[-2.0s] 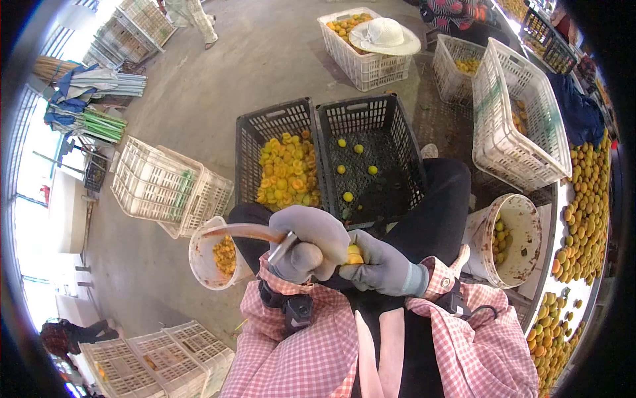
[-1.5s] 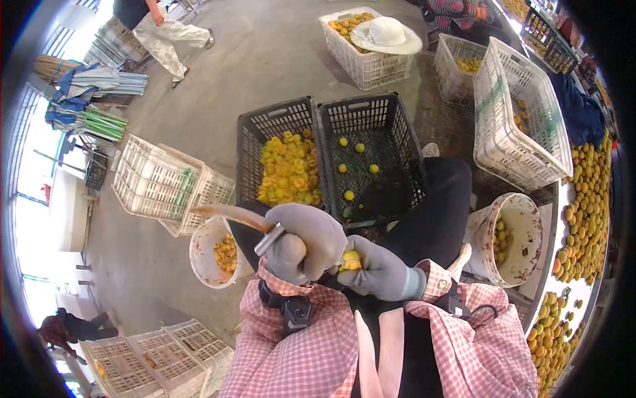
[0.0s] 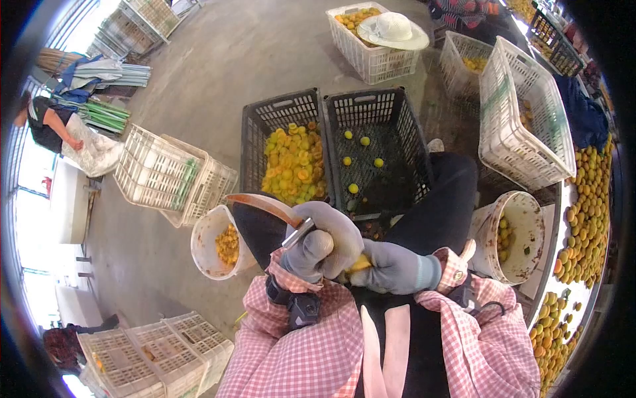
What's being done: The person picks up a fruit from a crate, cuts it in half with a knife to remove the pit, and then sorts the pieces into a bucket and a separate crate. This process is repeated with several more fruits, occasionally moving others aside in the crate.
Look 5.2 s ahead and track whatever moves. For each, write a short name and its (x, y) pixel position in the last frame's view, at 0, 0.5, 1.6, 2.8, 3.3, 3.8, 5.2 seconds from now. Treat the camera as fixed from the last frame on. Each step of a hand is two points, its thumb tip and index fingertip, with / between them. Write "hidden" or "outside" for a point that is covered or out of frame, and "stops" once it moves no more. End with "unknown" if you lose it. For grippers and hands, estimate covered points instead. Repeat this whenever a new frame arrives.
curved knife with red handle: (296, 221) (300, 224) (322, 205) (357, 195) (361, 184) (364, 200) (358, 185)
yellow apricot: (360, 263) (365, 243) (390, 191) (382, 207) (386, 194) (383, 202) (375, 200)
left hand: (308, 241)/(339, 231) (320, 232)/(339, 252) (337, 189)/(346, 188) (375, 183)/(379, 176) (380, 178)/(384, 172) (389, 200)/(386, 180) (371, 181)/(375, 194)
right hand: (348, 281)/(333, 257) (352, 257)/(345, 237) (403, 174)/(389, 180) (395, 178)/(390, 161) (399, 173)/(389, 163) (392, 178)/(369, 195) (387, 180)/(368, 191)

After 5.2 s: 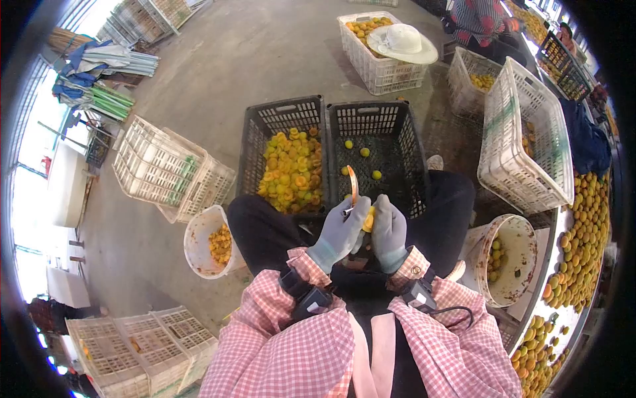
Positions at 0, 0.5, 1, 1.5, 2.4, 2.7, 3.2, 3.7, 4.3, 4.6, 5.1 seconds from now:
curved knife with red handle: (353, 202) (342, 204) (343, 205) (340, 202) (334, 211) (329, 207) (332, 211) (330, 205) (345, 215) (344, 217) (332, 205)
yellow apricot: (369, 219) (357, 227) hidden hidden hidden (351, 216) (353, 215) (356, 209) (354, 210) (354, 210) (347, 200)
left hand: (366, 200)/(368, 213) (355, 203)/(361, 208) (359, 202)/(357, 210) (352, 197)/(350, 205) (346, 206)/(356, 200) (339, 201)/(355, 195) (347, 205)/(363, 202) (344, 198)/(353, 191) (366, 217)/(350, 185) (364, 213)/(359, 193) (348, 196)/(356, 189)
right hand: (382, 200)/(362, 208) (361, 226)/(362, 205) (355, 231)/(361, 204) (352, 220)/(357, 191) (345, 226)/(351, 204) (344, 228)/(356, 208) (344, 229)/(359, 219) (354, 217)/(348, 207) (370, 208)/(360, 211) (367, 212)/(358, 213) (363, 214)/(356, 204)

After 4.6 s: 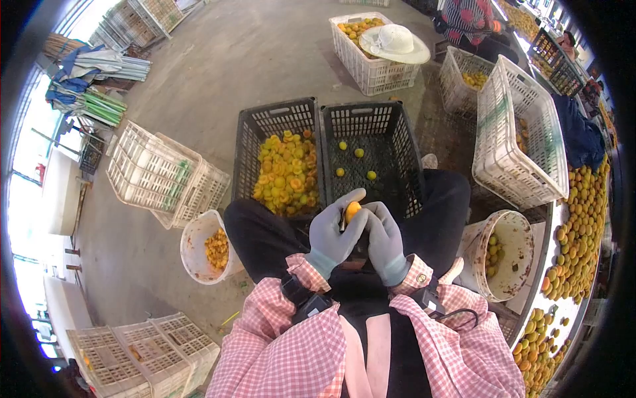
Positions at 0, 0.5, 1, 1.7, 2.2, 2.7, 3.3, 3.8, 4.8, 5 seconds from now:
curved knife with red handle: (343, 218) (331, 206) (307, 204) (176, 256) (166, 259) (233, 155) (257, 150) (265, 148) (272, 148) (276, 141)
yellow apricot: (353, 211) (346, 201) (369, 204) (295, 201) hidden hidden hidden hidden hidden hidden
yellow-green apricot: (343, 145) (343, 145) (343, 145) (343, 145) (343, 145) (343, 145) (343, 145) (340, 145) (369, 171) (353, 167)
left hand: (363, 214)/(358, 194) (348, 197)/(355, 189) (289, 168)/(315, 171) (150, 247)/(165, 220) (148, 255)/(156, 235) (217, 142)/(237, 130) (243, 143)/(260, 143) (256, 140)/(266, 148) (259, 139)/(277, 145) (264, 134)/(282, 142)
right hand: (366, 212)/(357, 213) (362, 214)/(355, 205) (382, 196)/(363, 198) (290, 184)/(283, 194) (223, 223)/(219, 236) (377, 194)/(379, 185) (354, 165)/(354, 150) (343, 154)/(338, 146) (375, 164)/(366, 165) (360, 159)/(350, 160)

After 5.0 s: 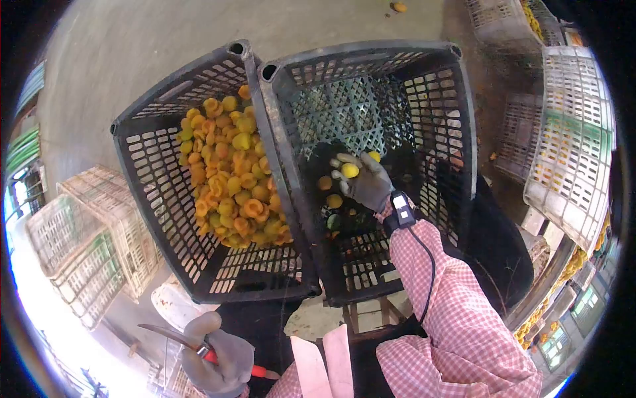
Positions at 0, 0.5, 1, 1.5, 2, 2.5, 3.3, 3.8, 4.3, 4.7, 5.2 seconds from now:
curved knife with red handle: (209, 353) (210, 358) (225, 391) (250, 389) outside outside outside outside outside outside outside
yellow-green apricot: (350, 170) (358, 196) (371, 237) (373, 236) (391, 342) outside outside outside outside outside outside
yellow-green apricot: (325, 183) (324, 178) (368, 250) (352, 196) stops
left hand: (178, 352)/(210, 314) (182, 358)/(213, 323) (201, 377)/(228, 351) (237, 386)/(264, 353) outside outside outside outside outside outside outside
right hand: (362, 156)/(342, 156) (332, 188)/(325, 171) (388, 249)/(353, 225) (371, 219)/(364, 222) (396, 335)/(377, 345) outside outside outside outside outside outside

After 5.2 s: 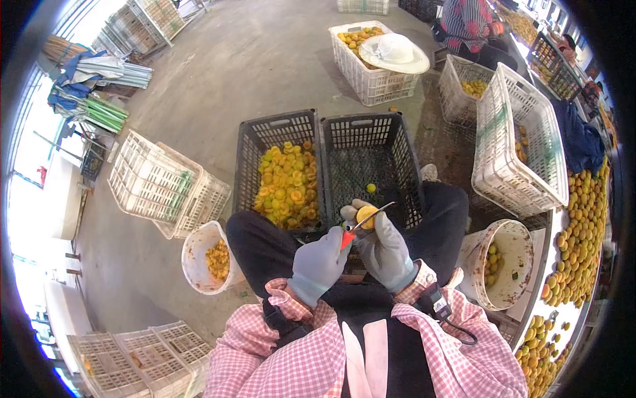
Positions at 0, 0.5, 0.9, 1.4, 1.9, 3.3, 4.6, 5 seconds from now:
curved knife with red handle: (351, 233) (346, 233) (348, 233) (329, 227) (376, 199) (388, 246) (371, 198) (405, 180)
yellow-green apricot: (368, 217) (369, 219) (369, 219) (381, 214) (384, 222) (401, 246) (405, 217) (392, 228)
left hand: (349, 245)/(340, 234) (337, 245)/(334, 231) (338, 246)/(334, 232) (341, 238)/(335, 229) (383, 227)/(361, 189) (357, 262)/(361, 236) (370, 210)/(351, 190) (397, 245)/(384, 212)
right hand: (380, 216)/(360, 204) (367, 222)/(362, 207) (374, 217)/(362, 208) (398, 205)/(371, 205) (395, 207)/(379, 220) (395, 267)/(389, 229) (419, 207)/(399, 211) (402, 208)/(392, 216)

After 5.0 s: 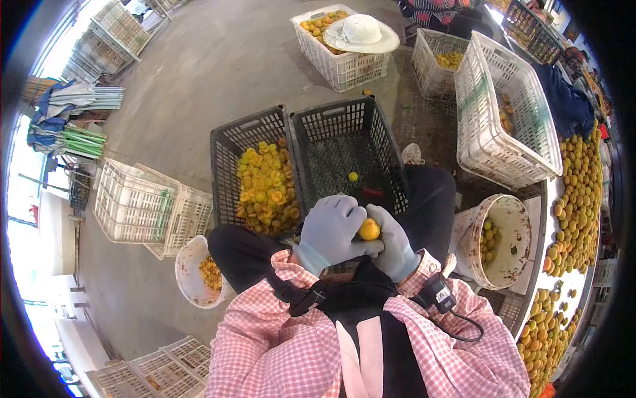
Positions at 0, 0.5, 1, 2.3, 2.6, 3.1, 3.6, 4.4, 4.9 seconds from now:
curved knife with red handle: (366, 190) (366, 190) (366, 190) (355, 183) (347, 181) (290, 202) (220, 226) (221, 280) (224, 297)
yellow-green apricot: (369, 230) (363, 237) (360, 217) hidden hidden hidden (337, 243) (327, 268) (328, 277)
left hand: (377, 247)/(358, 214) (380, 253)/(348, 231) (355, 211)/(361, 239) (278, 185)/(294, 190) (291, 185)/(298, 184) (300, 189)/(303, 183) (231, 196)/(247, 175) (228, 232)/(253, 214) (237, 247)/(262, 228)
right hand: (378, 207)/(368, 216) (365, 211)/(351, 218) (371, 189)/(359, 205) (368, 197)/(372, 192) (358, 201)/(355, 200) (309, 239)/(311, 229) (337, 220)/(320, 238) (322, 276)/(308, 254) (322, 290)/(309, 266)

